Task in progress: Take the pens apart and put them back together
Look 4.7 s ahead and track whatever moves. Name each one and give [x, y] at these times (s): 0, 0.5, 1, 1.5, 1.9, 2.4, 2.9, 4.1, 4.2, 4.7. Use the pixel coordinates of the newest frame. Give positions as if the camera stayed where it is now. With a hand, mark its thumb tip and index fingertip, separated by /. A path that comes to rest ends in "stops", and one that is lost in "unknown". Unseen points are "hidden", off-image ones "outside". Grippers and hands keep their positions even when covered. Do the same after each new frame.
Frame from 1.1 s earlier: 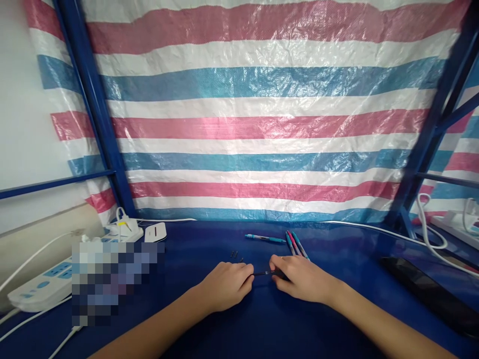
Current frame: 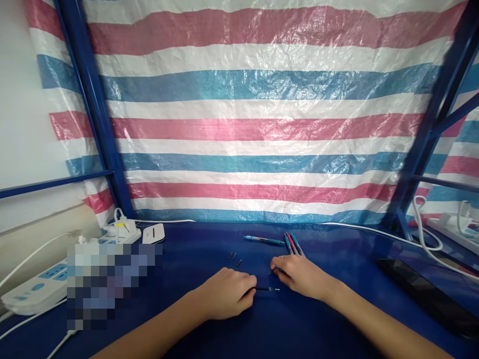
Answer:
blue gel pen with teal grip: [263, 289] [265, 288] [264, 290] [263, 287] [262, 287] [256, 279] [247, 270] [241, 265] stops
left hand: [251, 291]/[247, 299] [253, 292]/[250, 298] [250, 294]/[250, 299] [251, 291]/[254, 294] [252, 291]/[260, 288] [244, 284]/[253, 278] [237, 273]/[244, 267] [232, 269]/[236, 262] [232, 269]/[237, 261] [230, 267]/[235, 257]
right hand: [279, 272]/[275, 276] [274, 271]/[267, 270] [265, 268]/[257, 264] [265, 268]/[259, 270] [262, 274]/[258, 281] [271, 273]/[263, 275] stops

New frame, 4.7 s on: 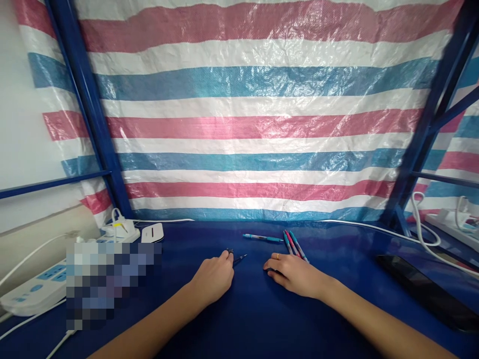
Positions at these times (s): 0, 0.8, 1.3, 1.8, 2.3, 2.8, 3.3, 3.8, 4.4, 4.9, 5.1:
blue gel pen with teal grip: [237, 261] [250, 271] [255, 274] [253, 272] [253, 273] [257, 272] [256, 276] stops
teal pen grip section: hidden hidden [273, 263] [271, 269] [269, 272] [269, 271] [265, 275] hidden hidden hidden hidden
left hand: [229, 266]/[233, 256] [240, 275]/[245, 272] [245, 276]/[244, 282] [244, 275]/[241, 284] [244, 274]/[241, 285] [249, 276]/[251, 281] [252, 282]/[252, 281] [251, 281]/[250, 282] stops
right hand: [270, 273]/[262, 273] [270, 277]/[262, 265] [275, 269]/[261, 263] [278, 273]/[271, 276] [276, 276]/[265, 275] [279, 280]/[264, 271] [266, 282]/[260, 278] [267, 279]/[260, 278] [267, 282]/[266, 282] [267, 282]/[266, 281] [268, 288]/[263, 277]

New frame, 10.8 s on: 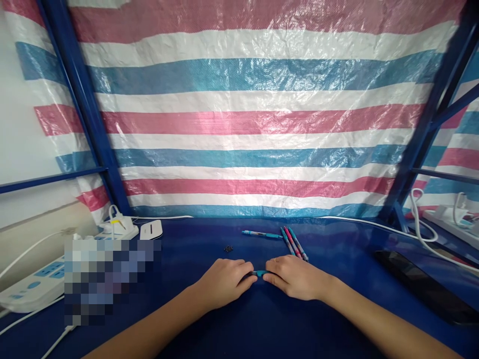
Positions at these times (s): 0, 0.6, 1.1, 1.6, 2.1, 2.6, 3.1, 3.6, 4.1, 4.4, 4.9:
blue gel pen with teal grip: [258, 273] [256, 269] [261, 261] [264, 256] [258, 255] [258, 253] [263, 258] [265, 259] [264, 259] [255, 250] [263, 249]
left hand: [254, 277]/[249, 280] [253, 271]/[243, 277] [257, 268]/[253, 284] [260, 275]/[257, 284] [261, 271]/[254, 286] [261, 272]/[257, 285] [263, 279]/[253, 291] [263, 279]/[248, 290] [259, 271]/[254, 292] [253, 256]/[252, 276] [262, 276]/[254, 293]
right hand: [264, 277]/[274, 285] [265, 280]/[274, 282] [263, 268]/[264, 279] [266, 252]/[271, 265] [263, 282]/[263, 271] [263, 295]/[248, 262] [276, 247]/[275, 231] [283, 231]/[281, 240] [282, 231]/[281, 238] [268, 253]/[268, 235] [262, 292]/[255, 262]

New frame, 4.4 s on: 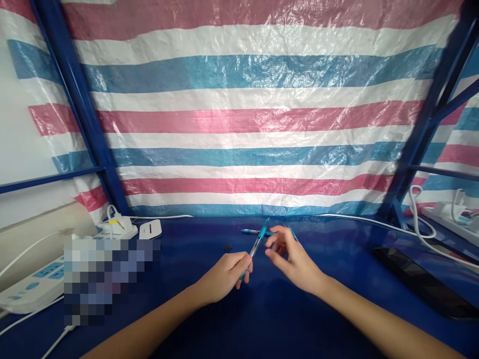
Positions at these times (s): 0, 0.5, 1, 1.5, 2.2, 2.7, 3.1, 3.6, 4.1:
blue gel pen with teal grip: [254, 249] [262, 248] [271, 237] [272, 248] [269, 256] [274, 250] [271, 266] [273, 238] [279, 238]
blue gel pen with printed barrel: [258, 232] [258, 232] [258, 232] [258, 232] [258, 232] [255, 242] [255, 244] [247, 251] [247, 251]
left hand: [252, 254]/[251, 275] [261, 275]/[253, 292] [254, 282]/[249, 287] [252, 281]/[248, 288] [251, 280]/[248, 285] [250, 280]/[253, 280] [252, 282]/[261, 267] [252, 282]/[263, 270] [252, 282]/[262, 271]
right hand: [267, 252]/[267, 233] [261, 291]/[254, 261] [269, 252]/[268, 242] [269, 251]/[266, 247] [270, 265]/[265, 263] [272, 254]/[272, 257] [267, 270]/[268, 274] [272, 252]/[271, 250] [276, 258]/[278, 256]

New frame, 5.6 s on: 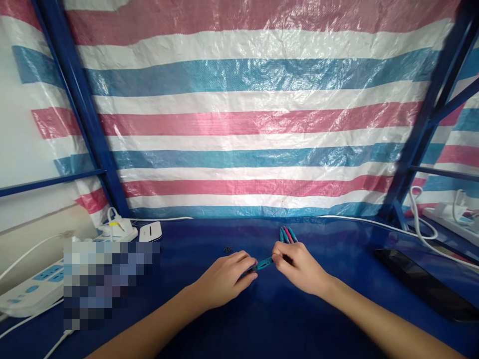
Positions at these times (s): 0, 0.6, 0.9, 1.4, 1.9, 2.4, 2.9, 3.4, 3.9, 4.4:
blue gel pen with printed barrel: [260, 265] [257, 273] [256, 271] [257, 274] [254, 277] [256, 277] [254, 275] stops
left hand: [254, 274]/[256, 270] [252, 277]/[242, 283] [253, 274]/[242, 283] [252, 275]/[243, 290] [252, 280]/[242, 287] stops
right hand: [275, 256]/[282, 266] [261, 278]/[265, 283] [261, 275]/[265, 281] [258, 279]/[262, 283] [259, 278]/[267, 286] [261, 286]/[263, 280] [260, 278]/[266, 281] [259, 284]/[265, 281] [260, 285]/[264, 279] [260, 280]/[265, 280]

